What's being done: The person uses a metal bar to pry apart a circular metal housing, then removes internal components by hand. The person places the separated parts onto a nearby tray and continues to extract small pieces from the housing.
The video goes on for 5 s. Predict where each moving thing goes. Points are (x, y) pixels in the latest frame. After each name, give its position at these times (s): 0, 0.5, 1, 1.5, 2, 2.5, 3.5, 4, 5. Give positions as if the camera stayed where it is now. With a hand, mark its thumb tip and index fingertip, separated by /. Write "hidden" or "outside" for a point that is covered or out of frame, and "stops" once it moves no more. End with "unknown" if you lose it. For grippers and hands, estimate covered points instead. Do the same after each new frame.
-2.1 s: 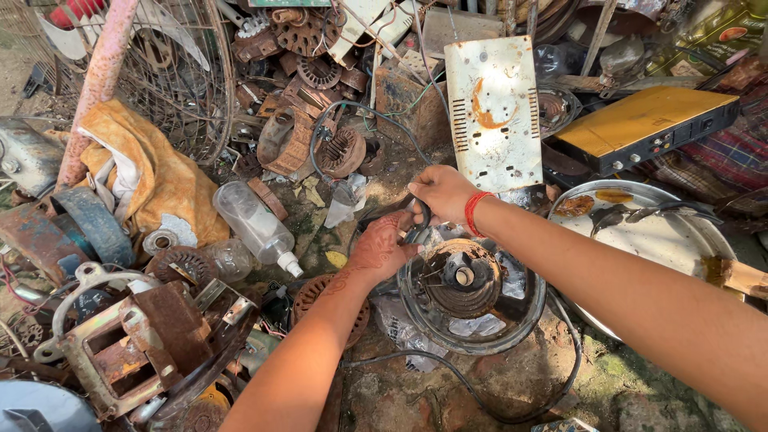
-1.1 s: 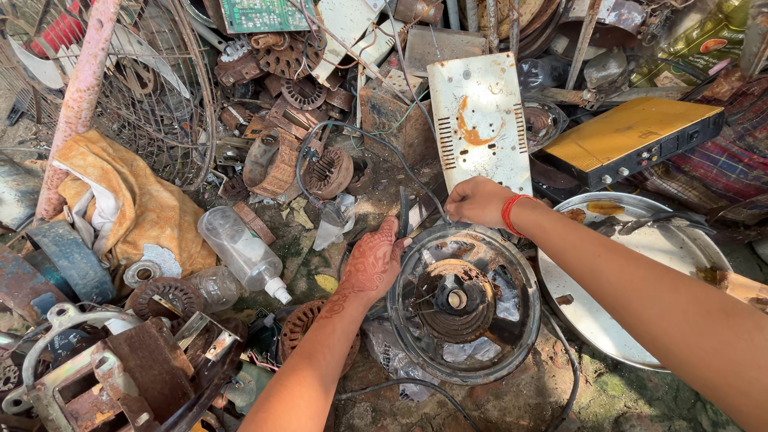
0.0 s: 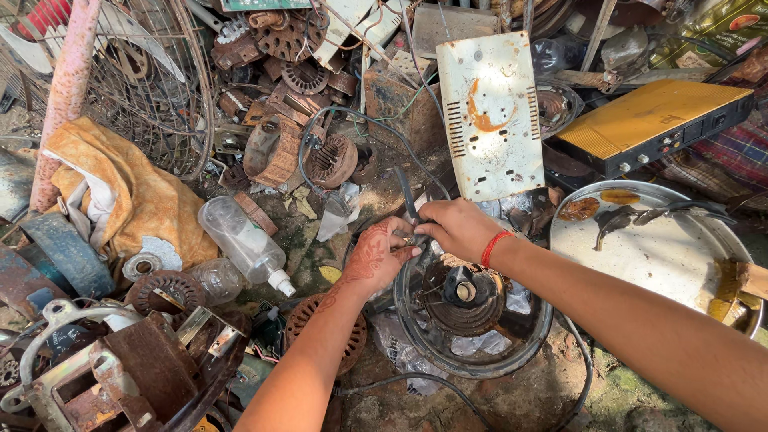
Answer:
round metal speaker housing: (472, 302) (471, 299) (473, 301) (468, 298) (470, 302) (471, 297) (475, 299) (475, 297) (458, 287)
long curved black rubber strip: (409, 202) (457, 179) (440, 186) (457, 183) (472, 183) (499, 173) (506, 180) (504, 182) (495, 192)
left hand: (418, 254)/(409, 234) (422, 255)/(419, 236) (423, 253)/(418, 232) (440, 235)/(431, 213) (439, 241)/(431, 224) (440, 238)/(438, 220) (441, 239)/(439, 219) (442, 239)/(442, 220) (399, 267)/(385, 266)
right hand: (420, 229)/(429, 222) (449, 184)/(445, 193) (438, 240)/(450, 217) (447, 223)/(456, 215) (460, 213)/(468, 216) (495, 191)/(490, 199) (483, 232)/(486, 219) (483, 231)/(488, 220) (484, 228)/(497, 221)

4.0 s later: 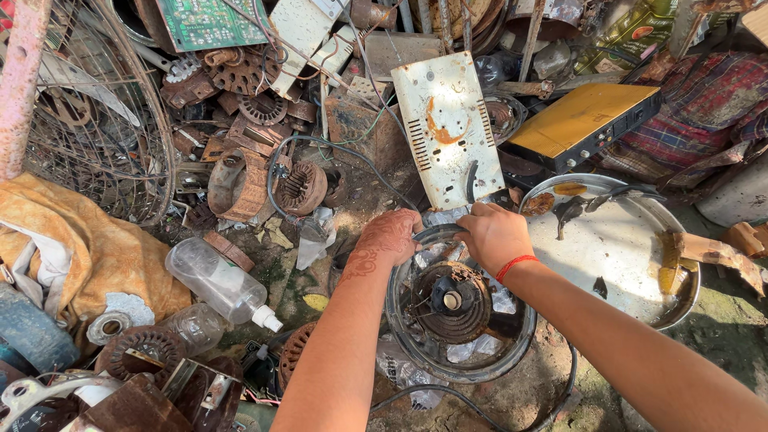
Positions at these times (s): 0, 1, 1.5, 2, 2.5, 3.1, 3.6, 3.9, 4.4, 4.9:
round metal speaker housing: (460, 302) (442, 295) (440, 264) (431, 260) (424, 262) (407, 282) (381, 300) (385, 313) (387, 325) (413, 317)
long curved black rubber strip: (470, 188) (461, 204) stops
short black rubber gasket piece: hidden hidden hidden hidden hidden (407, 264) (371, 306) (337, 325) (316, 346) (365, 299)
left hand: (420, 251)/(416, 232) (384, 284)/(369, 286) (434, 209)/(407, 185) (428, 300)/(416, 277) (418, 292)/(410, 277) (385, 268)/(383, 253) (350, 319)/(336, 282) (334, 354)/(326, 296) (318, 381)/(309, 297) (368, 327)/(347, 282)
right hand: (458, 238)/(461, 226) (458, 235)/(468, 226) (495, 255)/(497, 250) (455, 233)/(449, 245) (456, 268)/(453, 244) (429, 291)/(444, 282) (408, 337)/(416, 316) (365, 344)/(341, 297) (341, 414)/(309, 332) (370, 342)/(358, 291)

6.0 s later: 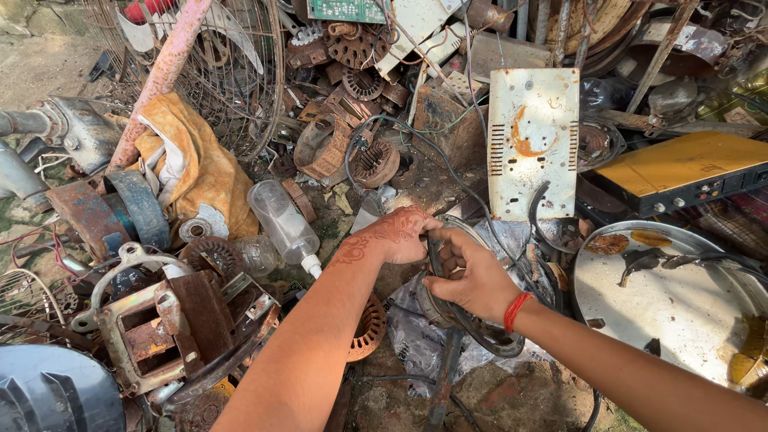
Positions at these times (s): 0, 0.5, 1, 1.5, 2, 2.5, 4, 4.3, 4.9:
round metal speaker housing: (470, 288) (470, 292) (469, 294) (471, 291) (468, 288) (473, 293) (468, 306) (462, 306) (470, 311)
short black rubber gasket piece: (434, 256) (433, 260) (443, 261) (441, 260) (440, 256) (439, 253) (421, 267) (416, 276) (433, 291)
left hand: (417, 248)/(433, 232) (418, 249)/(441, 235) (428, 254)/(438, 246) (429, 255)/(447, 224) (436, 258)/(443, 238) (428, 252)/(444, 225) (418, 235)/(426, 245) (432, 239)/(428, 257) (444, 242)/(455, 250)
right hand: (426, 285)/(430, 241) (421, 288)/(432, 254) (435, 287)/(441, 254) (429, 280)/(443, 249) (436, 265)/(447, 260) (431, 276)/(442, 252) (420, 283)/(434, 263) (413, 295)/(435, 277) (440, 286)/(445, 283)

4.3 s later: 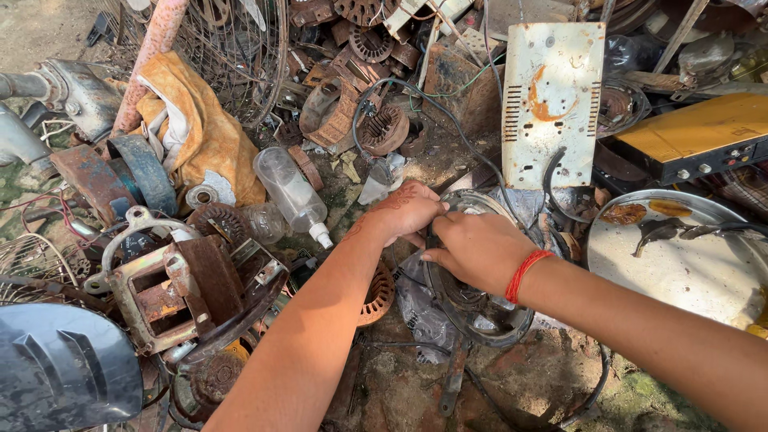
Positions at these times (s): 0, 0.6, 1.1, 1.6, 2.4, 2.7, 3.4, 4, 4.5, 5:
round metal speaker housing: (478, 271) (486, 277) (494, 279) (493, 280) (491, 276) (488, 278) (483, 268) (481, 268) (486, 269) (488, 272)
short black rubber gasket piece: (432, 240) (448, 256) (463, 250) (463, 255) (462, 257) (467, 269) (472, 271) (432, 277) (442, 278) (448, 280)
left hand: (449, 205)/(444, 222) (462, 208)/(472, 217) (488, 205)/(484, 222) (485, 203)/(484, 214) (480, 192)/(472, 203) (505, 202)/(490, 211) (468, 203)/(454, 203) (459, 199)/(460, 218) (490, 200)/(484, 194) (499, 205)/(495, 197)
right hand: (428, 258)/(451, 242) (456, 250)/(462, 249) (482, 266)/(489, 260) (492, 264)/(498, 257) (466, 266)/(478, 255) (480, 285)/(486, 277) (496, 286)/(500, 274) (437, 281)/(446, 265) (458, 283)/(465, 280) (473, 307)/(485, 301)

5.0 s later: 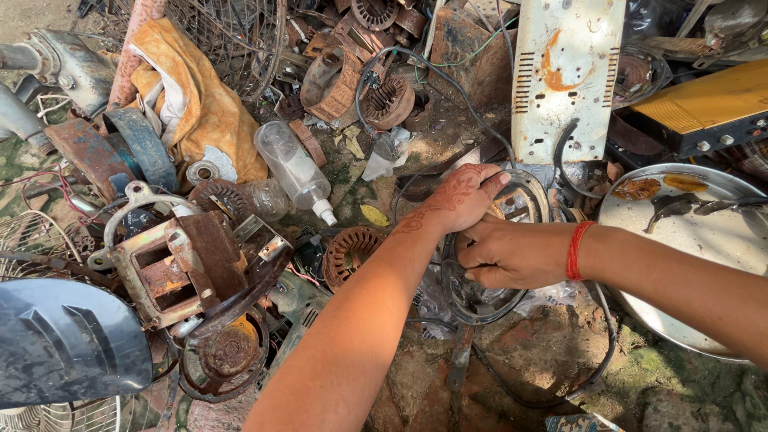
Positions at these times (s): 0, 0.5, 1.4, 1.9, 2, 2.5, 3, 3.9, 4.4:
round metal speaker housing: (494, 247) (493, 241) (499, 245) (492, 239) (493, 240) (485, 235) (453, 227) (473, 211) (474, 209)
short black rubber gasket piece: (454, 254) (448, 256) (447, 262) (440, 265) (440, 266) (494, 231) (538, 204) (533, 194) (530, 197)
left hand: (507, 177)/(502, 170) (495, 164)/(490, 163) (512, 174)/(503, 164) (500, 168)/(491, 156) (502, 169)/(492, 155) (503, 164)/(491, 151) (414, 179)/(400, 165) (514, 267)/(507, 255) (520, 265)/(494, 261)
right hand: (479, 282)/(492, 276) (460, 276)/(484, 254) (486, 317)/(482, 301) (456, 303)/(465, 283) (464, 312)/(466, 292) (511, 311)/(519, 290) (522, 223)/(549, 208) (527, 204)/(550, 189) (526, 203)/(552, 190)

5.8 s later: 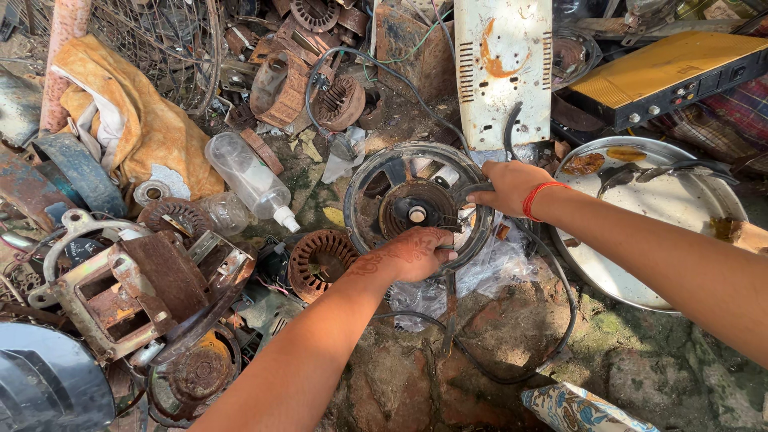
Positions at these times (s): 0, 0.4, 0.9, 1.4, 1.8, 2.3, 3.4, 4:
short black rubber gasket piece: (475, 190) (480, 184) (460, 150) (453, 164) (650, 191) hidden hidden hidden
left hand: (455, 256)/(445, 253) (470, 252)/(433, 252) (459, 150)/(451, 105) (430, 179)/(422, 158) (416, 174)/(408, 162) (407, 173)/(407, 154) (407, 214)/(390, 187) (397, 210)/(392, 197)
right hand: (470, 199)/(493, 179) (473, 198)/(497, 176) (469, 165)/(475, 160) (469, 180)/(463, 167) (660, 212)/(665, 198) (597, 187)/(605, 178) (435, 217)/(427, 200) (423, 215)/(435, 205)

